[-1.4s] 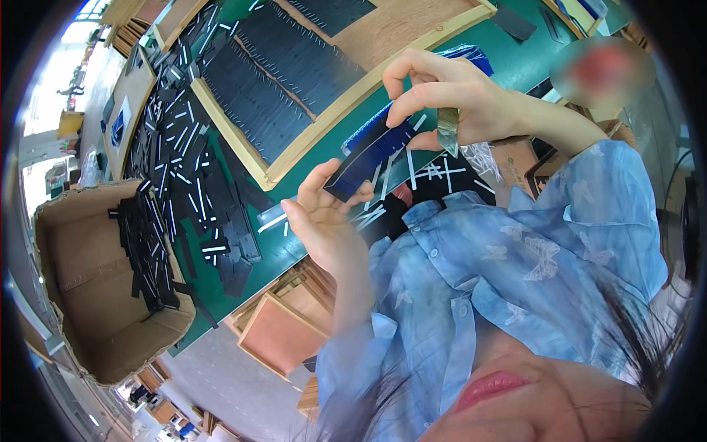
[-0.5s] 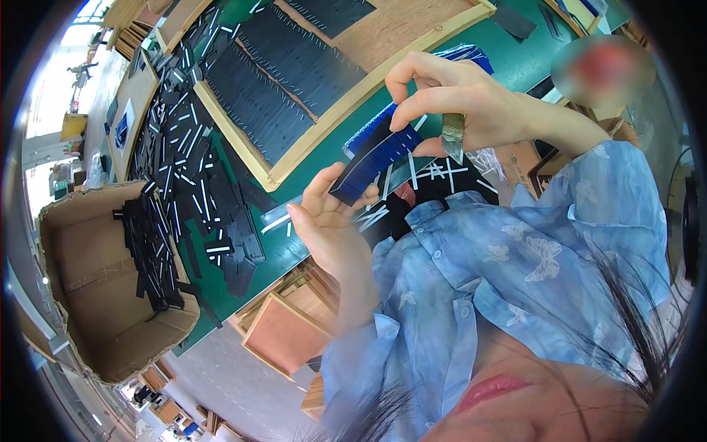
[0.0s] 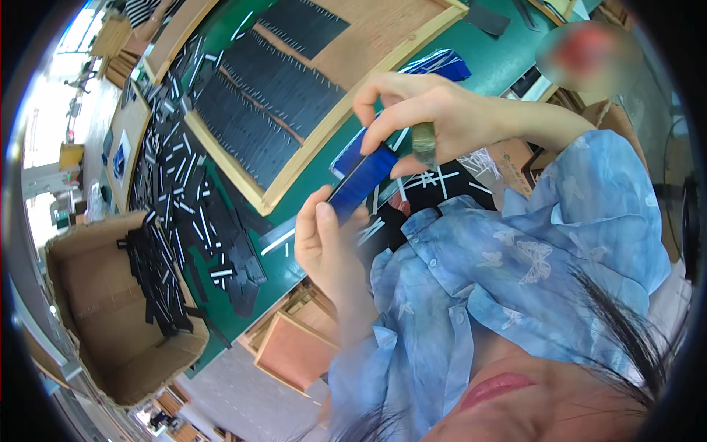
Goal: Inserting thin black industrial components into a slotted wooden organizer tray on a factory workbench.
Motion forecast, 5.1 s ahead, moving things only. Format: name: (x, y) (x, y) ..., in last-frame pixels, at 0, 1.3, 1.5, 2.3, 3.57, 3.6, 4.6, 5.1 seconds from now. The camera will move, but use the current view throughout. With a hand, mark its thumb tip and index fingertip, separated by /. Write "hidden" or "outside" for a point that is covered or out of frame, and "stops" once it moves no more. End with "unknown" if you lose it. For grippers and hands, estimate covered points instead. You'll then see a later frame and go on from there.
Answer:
small metal blade tool with taped handle: (424, 144) (359, 130) (399, 112) (341, 34) (339, 112) (330, 129) (381, 131) (399, 132)
black card strip: (352, 173) (346, 181) (361, 166) (330, 48) hidden hidden hidden hidden
shiny blue fringe strip: (363, 183) (351, 192) (370, 173) hidden hidden hidden hidden hidden
black card strip: hidden hidden hidden hidden (234, 230) (245, 222) (295, 198) (294, 196)
left hand: (321, 206)/(326, 187) (323, 209)/(325, 192) (336, 195)/(339, 180) (331, 186)/(329, 166) (241, 262)/(236, 256) (243, 257)/(239, 249) (264, 230)/(267, 209) (266, 228)/(274, 207)
right hand: (402, 169)/(379, 150) (351, 174)/(342, 128) (385, 149)/(390, 134) (348, 43)/(334, 30) (318, 131)/(292, 114) (314, 152)/(282, 132) (423, 217)/(408, 215) (400, 149)/(370, 125)

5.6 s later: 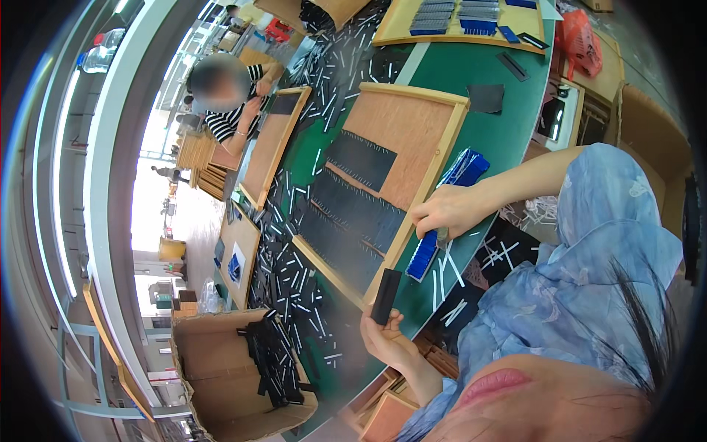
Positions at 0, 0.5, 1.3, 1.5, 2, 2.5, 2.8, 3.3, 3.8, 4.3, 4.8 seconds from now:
small metal blade tool with taped handle: (442, 235) (445, 235) (454, 266) (450, 260) (453, 260) (445, 264) (443, 265) (418, 247) (429, 237) (434, 241) (405, 192)
black card strip: (386, 296) (390, 301) (410, 287) (407, 284) (410, 285) (414, 278) (412, 279) (408, 283) (411, 284) (421, 256) (382, 211)
shiny blue fringe strip: (422, 255) (424, 257) (417, 286) (415, 286) (418, 286) (419, 284) (417, 285) (414, 289) (415, 289) (418, 267) hidden
left hand: (365, 320)/(371, 304) (371, 324)/(375, 310) (368, 324)/(391, 297) (367, 325)/(398, 291) (378, 312)/(405, 286) (392, 301)/(400, 288) (390, 303)/(399, 289) (393, 307)/(396, 294) (392, 306)/(390, 302) (401, 276)/(411, 257) (382, 280)/(403, 246)
right hand: (447, 241)/(424, 235) (447, 240)/(428, 237) (440, 261)/(422, 268) (444, 263)/(419, 264) (446, 264)/(421, 263) (438, 282)/(418, 272) (436, 285)/(417, 274) (421, 279)/(396, 255) (421, 268)/(422, 261) (432, 283)/(404, 271) (405, 230)/(390, 215)

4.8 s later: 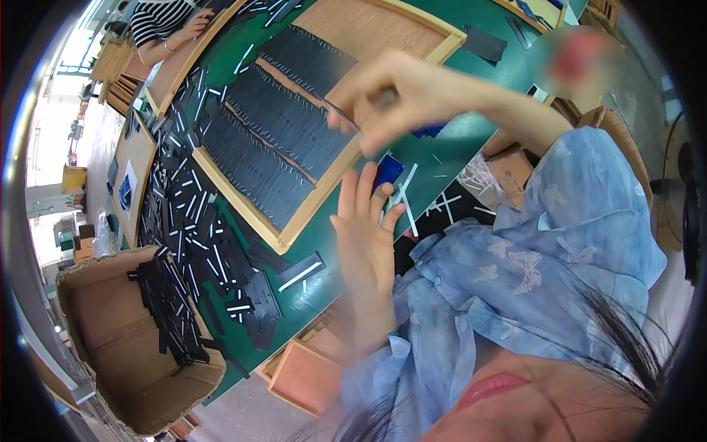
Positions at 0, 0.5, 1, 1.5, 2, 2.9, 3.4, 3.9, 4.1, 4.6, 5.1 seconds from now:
small metal blade tool with taped handle: (383, 97) (348, 68) (364, 56) (384, 153) (396, 155) (412, 159) (444, 196) (443, 195) (439, 198) (436, 196) (404, 166)
black card strip: (342, 116) (334, 86) hidden hidden hidden hidden hidden hidden hidden hidden hidden
black card strip: hidden hidden hidden (259, 290) (338, 252) (322, 244) (324, 241) (367, 220) (368, 221) (373, 215) (375, 214)
shiny blue fringe strip: (388, 171) (388, 171) (388, 171) (388, 171) (388, 171) (388, 171) (374, 193) (381, 226) stops
left hand: (323, 214)/(353, 170) (350, 243)/(343, 215) (290, 282)/(276, 284) (267, 301)/(259, 300) (315, 285)/(309, 240) (299, 275)/(295, 257) (287, 284)/(303, 254) (304, 270)/(344, 227) (307, 269)/(345, 227) (337, 240)/(344, 222) (351, 245)/(352, 227)
right hand: (372, 148)/(350, 124) (351, 77)/(340, 67) (360, 78)/(344, 63) (369, 168)/(349, 159) (376, 248)/(341, 232) (405, 176)/(393, 166) (418, 182)/(403, 182) (423, 201)/(398, 190) (418, 207)/(391, 194) (416, 221)/(396, 202) (396, 214)/(371, 170)

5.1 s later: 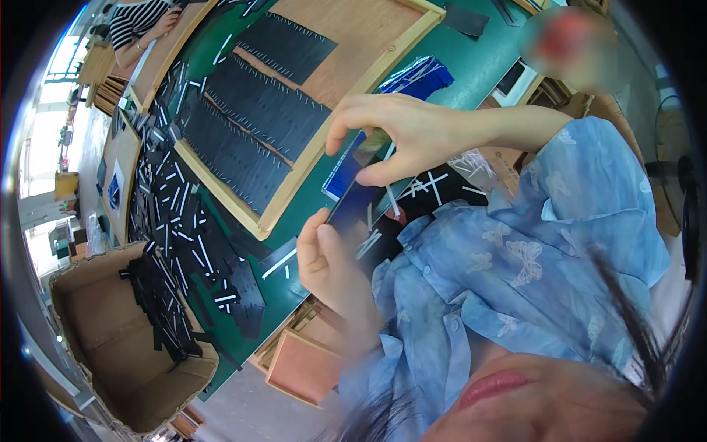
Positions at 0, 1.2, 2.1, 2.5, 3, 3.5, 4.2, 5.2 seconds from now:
small metal blade tool with taped handle: (373, 141) (328, 53) (332, 60) (335, 65) (352, 203) (371, 122) (384, 139) (406, 169)
black card strip: (347, 193) (311, 73) hidden hidden hidden hidden hidden hidden
black card strip: hidden hidden hidden (249, 284) (312, 239) (316, 209) (293, 234) (337, 199)
shiny blue fringe strip: hidden (352, 164) (352, 164) (352, 164) (352, 164) (352, 164) (352, 164) (354, 204)
left hand: (324, 227)/(325, 209) (332, 208)/(335, 185) (296, 277)/(290, 270) (260, 296)/(248, 300) (293, 271)/(302, 241) (283, 237)/(290, 216) (265, 280)/(273, 248) (277, 260)/(317, 212)
right hand: (368, 192)/(340, 149) (335, 64)/(317, 55) (305, 36)/(284, 24) (320, 84)/(302, 80) (347, 230)/(328, 220) (385, 218)/(372, 206) (381, 151)/(355, 140) (392, 183)/(362, 173)

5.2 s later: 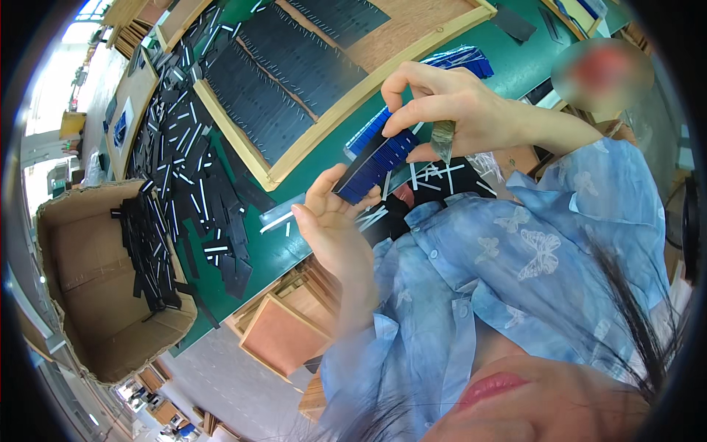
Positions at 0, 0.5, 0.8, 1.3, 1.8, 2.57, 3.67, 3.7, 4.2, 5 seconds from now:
small metal blade tool with taped handle: (443, 140) (446, 138) (439, 143) (439, 144) (415, 104) (447, 112) (423, 16) (428, 20) (418, 61) (401, 49)
black card strip: (366, 156) (366, 158) (364, 158) (373, 155) (373, 157) (401, 126) hidden hidden hidden hidden
shiny blue fringe strip: (378, 167) (379, 166) (375, 167) (378, 169) (377, 170) (392, 146) hidden hidden hidden hidden
black card strip: hidden hidden hidden hidden hidden hidden hidden hidden (223, 226) (344, 175)
left hand: (287, 208)/(338, 167) (288, 206)/(339, 167) (298, 197)/(337, 167) (328, 183)/(341, 168) (335, 185)/(343, 169) (352, 154)/(370, 146) (273, 230)/(263, 226) (247, 242)/(238, 243) (218, 245)/(215, 244) (323, 177)/(332, 160)
right hand: (423, 153)/(400, 133) (426, 151)/(406, 131) (420, 155)/(398, 133) (419, 169)/(396, 145) (402, 148)/(375, 100) (418, 151)/(403, 127) (405, 29)/(387, 14) (411, 31)/(393, 16) (387, 76)/(377, 60) (365, 166)/(355, 135)

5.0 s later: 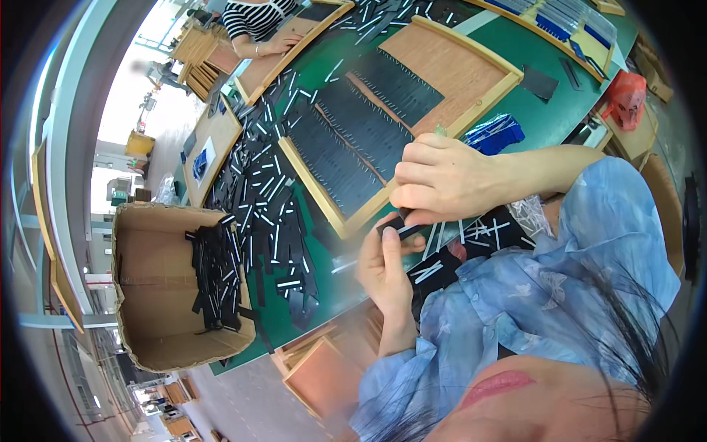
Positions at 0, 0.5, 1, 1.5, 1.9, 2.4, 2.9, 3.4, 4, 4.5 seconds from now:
small metal blade tool with taped handle: (440, 131) (461, 158) (462, 171) (470, 183) (479, 192) (475, 184) (475, 195) (469, 193) (449, 166) (463, 164)
black card strip: (402, 227) (410, 222) (369, 242) (370, 236) (369, 236) (416, 204) (417, 206) (422, 206) (419, 209) (421, 203)
shiny blue fringe strip: (428, 192) (428, 192) (428, 192) (429, 194) (431, 191) (425, 210) (424, 217) (428, 214) (425, 217) (427, 210)
left hand: (387, 228)/(394, 216) (388, 231)/(391, 219) (342, 265)/(342, 249) (333, 267)/(348, 246) (328, 270)/(350, 246) (355, 242)/(394, 216) (357, 245)/(394, 219) (387, 229)/(395, 219) (398, 229)/(399, 219) (388, 220)/(384, 216)
right hand: (417, 220)/(409, 197) (459, 233)/(450, 225) (461, 188)/(449, 176) (462, 180)/(447, 173) (464, 183)/(452, 178) (460, 201)/(441, 183) (462, 206)/(441, 190) (453, 214)/(439, 196) (439, 198)/(429, 171) (446, 187)/(446, 184)

